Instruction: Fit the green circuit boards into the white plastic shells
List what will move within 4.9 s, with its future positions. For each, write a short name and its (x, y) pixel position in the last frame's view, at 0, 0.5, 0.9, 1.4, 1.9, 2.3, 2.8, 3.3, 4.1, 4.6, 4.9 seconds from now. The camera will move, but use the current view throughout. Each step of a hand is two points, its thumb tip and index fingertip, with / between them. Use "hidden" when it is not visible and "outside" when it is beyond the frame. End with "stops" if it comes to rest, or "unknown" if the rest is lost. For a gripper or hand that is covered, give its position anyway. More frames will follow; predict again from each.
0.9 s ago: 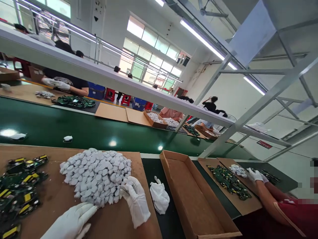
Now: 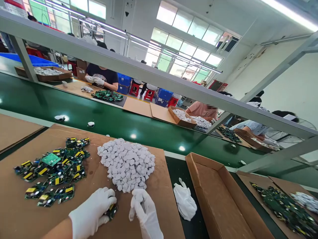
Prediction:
green circuit board: (112, 210) (112, 211) (115, 209) (115, 210) (113, 212) (113, 212) (117, 207) (120, 210) (122, 213) (121, 211) (124, 212)
left hand: (103, 220)/(116, 204) (103, 219)/(116, 204) (110, 219)/(115, 203) (109, 216)/(117, 203) (109, 216)/(114, 207) (110, 216)/(114, 209) (111, 211)/(120, 198) (115, 207)/(125, 198) (117, 213)/(125, 204) (114, 209)/(124, 192) (115, 208)/(128, 199)
right hand: (136, 196)/(131, 192) (131, 209)/(127, 206) unknown

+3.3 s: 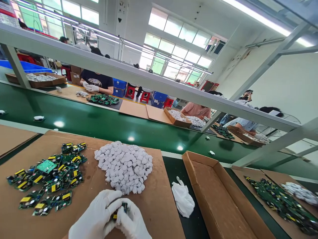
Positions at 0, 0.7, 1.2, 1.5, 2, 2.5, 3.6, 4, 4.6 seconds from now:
green circuit board: (119, 212) (121, 215) (120, 212) (123, 213) (123, 213) (122, 212) (120, 204) (120, 210) (118, 211)
left hand: (114, 210)/(123, 200) (116, 216)/(124, 206) (113, 212)/(122, 194) (114, 210)/(126, 200) (114, 210)/(125, 201) (111, 211)/(122, 206) (120, 204)/(125, 193) (116, 219)/(123, 200) (113, 218)/(124, 194)
right hand: (120, 207)/(113, 205) (123, 209)/(118, 205) (128, 208)/(121, 192) (126, 204)/(118, 197) (124, 204)/(119, 198) (126, 203)/(119, 197) (125, 204)/(120, 198) (123, 202)/(118, 203) (121, 207)/(117, 212)

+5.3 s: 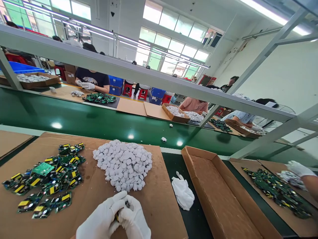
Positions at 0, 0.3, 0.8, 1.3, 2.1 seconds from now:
green circuit board: (121, 211) (115, 208) (119, 204) (118, 210) (123, 206)
left hand: (120, 214)/(127, 201) (121, 215)/(124, 193) (118, 205)/(125, 197) (116, 216)/(126, 197) (118, 212)/(126, 194)
right hand: (119, 210)/(120, 208) (122, 205)/(118, 204) (123, 201)/(116, 197) (124, 202)/(115, 203) (128, 202)/(122, 192)

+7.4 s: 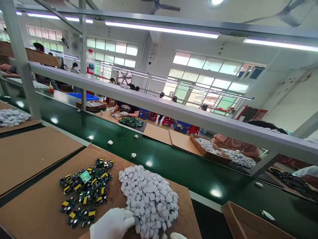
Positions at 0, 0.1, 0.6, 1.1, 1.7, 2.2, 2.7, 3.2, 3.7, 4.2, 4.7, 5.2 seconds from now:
green circuit board: (109, 164) (109, 164) (110, 167) (120, 169) outside outside outside outside outside outside stops
left hand: (124, 227)/(129, 231) (121, 221)/(128, 222) (115, 162)/(112, 159) (123, 171)/(123, 166) outside outside/(127, 230) outside outside outside outside outside outside

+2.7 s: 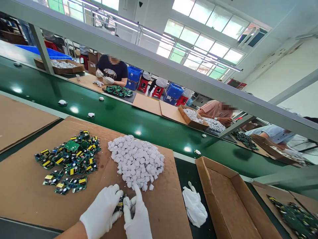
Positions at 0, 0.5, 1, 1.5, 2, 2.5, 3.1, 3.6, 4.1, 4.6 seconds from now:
green circuit board: (121, 203) (121, 204) (119, 205) (128, 210) (129, 206) (128, 207) (137, 200) (139, 203) (134, 205) (134, 205)
white plastic shell: (127, 202) hidden hidden hidden hidden hidden hidden hidden hidden (136, 201)
left hand: (116, 208)/(122, 196) (116, 209)/(121, 199) (117, 207)/(121, 198) (123, 207)/(134, 201) (124, 207)/(135, 194) (125, 204)/(136, 193) (125, 204)/(137, 189) (124, 203)/(140, 197) (125, 203)/(138, 192) (134, 215)/(139, 190)
right hand: (128, 201)/(133, 183) (124, 207)/(122, 201) (128, 204)/(123, 202) (132, 201)/(126, 193) (131, 201)/(124, 198) (135, 199)/(128, 193) (137, 199)/(129, 194) (133, 205)/(128, 192) (139, 197)/(131, 199) (142, 194)/(135, 187)

